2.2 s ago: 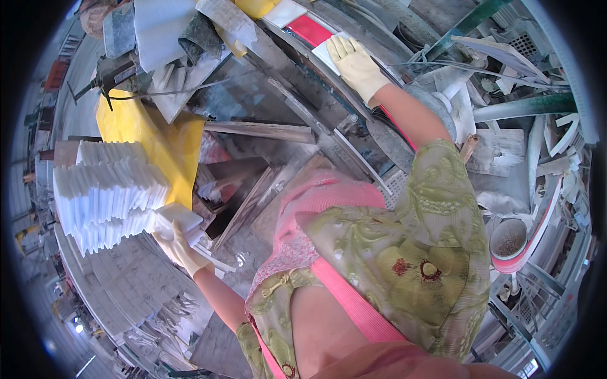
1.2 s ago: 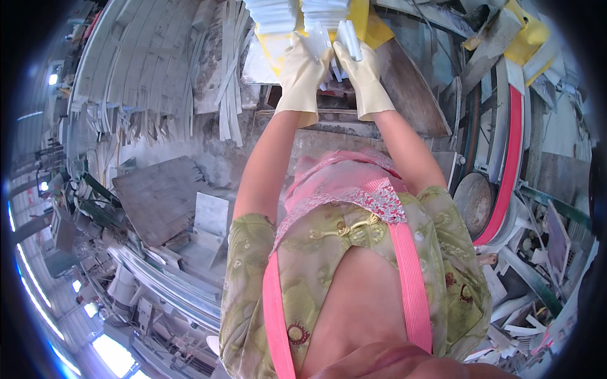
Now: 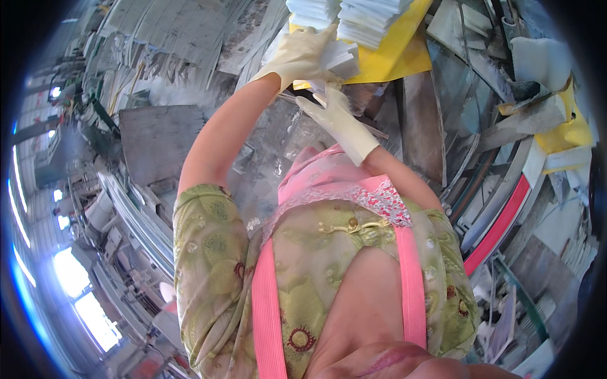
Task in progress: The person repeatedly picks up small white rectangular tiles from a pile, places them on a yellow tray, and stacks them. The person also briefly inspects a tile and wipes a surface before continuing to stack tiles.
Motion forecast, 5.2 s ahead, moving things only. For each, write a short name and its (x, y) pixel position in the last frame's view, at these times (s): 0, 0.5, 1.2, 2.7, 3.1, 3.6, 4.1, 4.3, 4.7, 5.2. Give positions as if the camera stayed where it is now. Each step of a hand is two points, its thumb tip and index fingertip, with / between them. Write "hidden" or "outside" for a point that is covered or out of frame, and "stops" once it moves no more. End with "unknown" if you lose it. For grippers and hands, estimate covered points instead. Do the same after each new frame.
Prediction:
stack of white marble tiles: (334, 59) (336, 64) (326, 65) (357, 62) (314, 74) (221, 34) (201, 25) (207, 9) outside outside
left hand: (334, 79)/(335, 24) (321, 53)/(305, 21) (291, 51)/(289, 50) (337, 89)/(323, 42) (287, 95)/(302, 44) (209, 49)/(208, 17) (192, 33)/(196, 9) (196, 16)/outside outside outside
right hand: (300, 103)/(315, 82) (366, 29)/(350, 27) (338, 38)/(330, 33) (375, 75)/(379, 67) (297, 61)/(313, 53) (219, 45)/(224, 37) (201, 35)/(206, 27) (209, 14)/(216, 11) outside outside

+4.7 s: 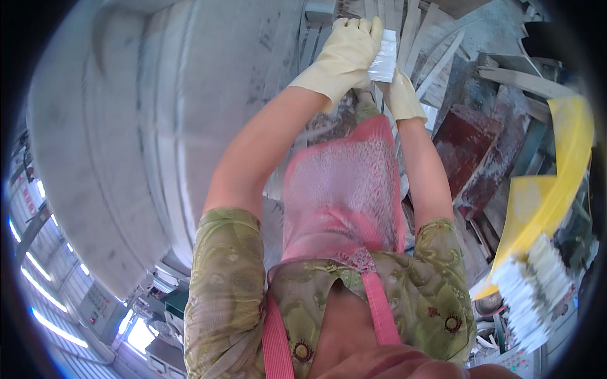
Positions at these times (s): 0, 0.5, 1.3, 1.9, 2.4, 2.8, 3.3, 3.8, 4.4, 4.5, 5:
stack of white marble tiles: (381, 57) (330, 46) (322, 28) (316, 33) (316, 34) (315, 36) (316, 32) (318, 25) stops
white square marble tile: (429, 117) (429, 117) (429, 117) (429, 117) (429, 117) (429, 117) (429, 117) (429, 117) (419, 111) (421, 112) (442, 137)
left hand: (358, 72)/(371, 22) (319, 44)/(334, 26) (314, 33)/(320, 15) (301, 82)/(302, 84) (300, 83)/(301, 87) (306, 86)/(303, 90) (307, 91)/(306, 93) (310, 87)/(304, 88) (313, 96)/(310, 90) (315, 96)/(311, 91) (349, 81)/(347, 72)
right hand: (377, 75)/(377, 62) (340, 40)/(329, 44) (333, 35)/(332, 31) (326, 26)/(335, 17) (329, 30)/(336, 19) (331, 33)/(338, 21) (317, 36)/(329, 28) (366, 52)/(366, 47) (411, 114)/(435, 114) (410, 117)/(435, 116) (450, 149)/(445, 139)

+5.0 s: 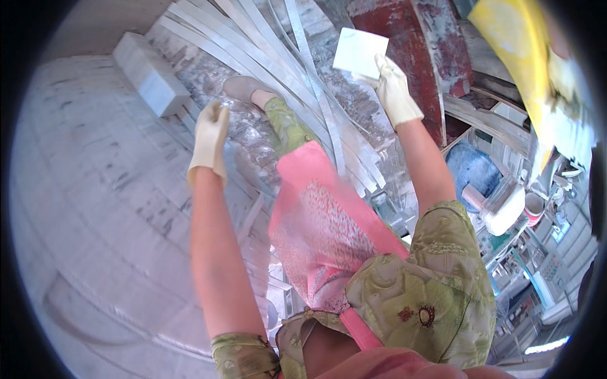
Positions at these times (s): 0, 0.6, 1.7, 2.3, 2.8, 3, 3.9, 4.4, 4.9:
white square marble tile: (360, 53) (568, 210) (491, 148) (508, 163) (523, 160) (544, 166) (540, 258) (496, 308) (437, 358)
left hand: (226, 109)/(219, 102) (245, 255)/(223, 211) (404, 107)/(393, 58) (414, 114)/(417, 70) (440, 102)/(440, 71) (452, 82)/(452, 64) (502, 162)/(460, 81) (437, 258)/(445, 147) (330, 237)/(389, 193)
right hand: (380, 55)/(366, 51) (536, 181)/(543, 132) (454, 147)/(493, 67) (518, 138)/(492, 57) (533, 118)/(514, 68) (562, 141)/(557, 91) (550, 208)/(570, 101) (534, 221)/(546, 112) (495, 286)/(505, 315)

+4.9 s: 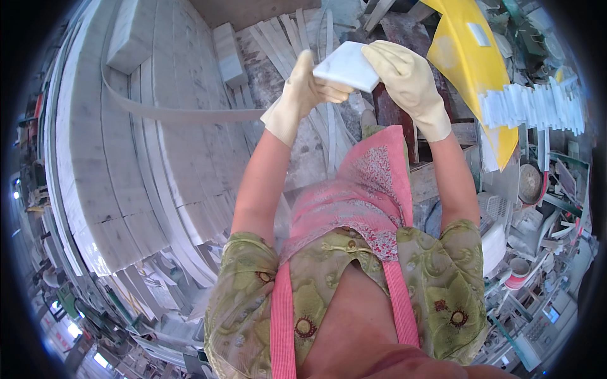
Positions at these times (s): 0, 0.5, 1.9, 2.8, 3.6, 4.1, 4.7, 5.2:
white square marble tile: (349, 66) (350, 68) (350, 68) (344, 58) (483, 52) (554, 92) (556, 97) (552, 91)
left hand: (319, 55)/(341, 67) (327, 62)/(337, 66) (320, 61)/(339, 64) (334, 70)/(337, 62) (463, 50)/(459, 55) (393, 62)/(394, 69) (339, 76)/(346, 82) (326, 80)/(336, 85)
right hand: (377, 67)/(368, 50) (366, 83)/(367, 33) (373, 49)/(361, 40) (371, 55)/(368, 48) (503, 70)/(496, 66) (563, 114)/(556, 107) (573, 124)/(574, 117) (563, 106)/(561, 101)

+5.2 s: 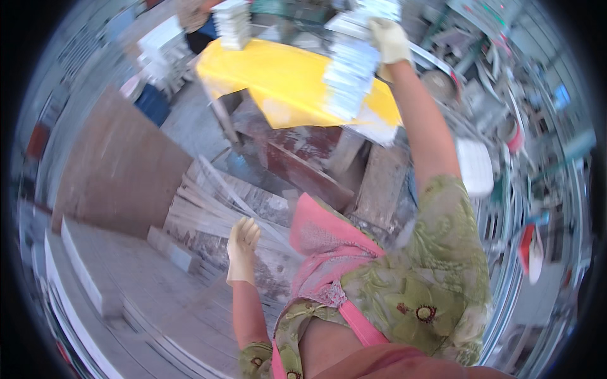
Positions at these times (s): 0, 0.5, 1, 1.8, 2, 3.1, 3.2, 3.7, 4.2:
white square marble tile: hidden (291, 193) (291, 193) hidden hidden (277, 195) (279, 190) (331, 145) (389, 65)
left hand: (232, 225)/(243, 219) (236, 232)/(246, 224) (245, 274)/(252, 269) (285, 276)/(287, 279) (288, 285)/(291, 287) (258, 205)/(269, 200) (259, 205)/(269, 197) (317, 156)/(318, 143) (416, 91)/(398, 80)
right hand: (368, 21)/(365, 20) (413, 34)/(410, 30) (360, 182)/(361, 186) (298, 196)/(297, 192) (296, 195)/(296, 192) (291, 195)/(283, 172) (281, 208)/(285, 160) (362, 137)/(350, 126) (418, 78)/(405, 84)

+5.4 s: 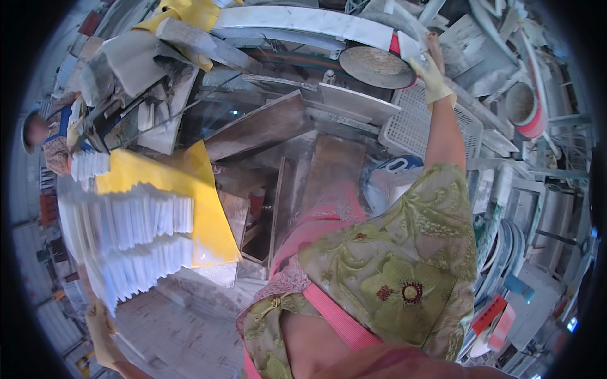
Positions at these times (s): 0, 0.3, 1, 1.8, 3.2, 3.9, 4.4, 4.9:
white square marble tile: (85, 281) (93, 298) (90, 298) (105, 288) (105, 288) (105, 288) (105, 288) hidden
small stack of white tiles: (410, 47) (411, 53) (375, 42) (364, 37) (371, 36) (240, 188) (204, 262) (206, 258)
left hand: (95, 296)/(103, 309) (100, 311)/(106, 323) (103, 311)/(103, 324) (110, 334)/(109, 333) (229, 230)/(231, 220) (233, 196)/(243, 181) (200, 260)/(205, 260) (201, 257)/(205, 258)
right hand: (403, 67)/(416, 47) (399, 58)/(414, 50) (380, 57)/(373, 23) (349, 48)/(335, 21) (366, 43)/(348, 11) (262, 201)/(218, 176) (243, 119)/(233, 113) (354, 43)/(345, 20)

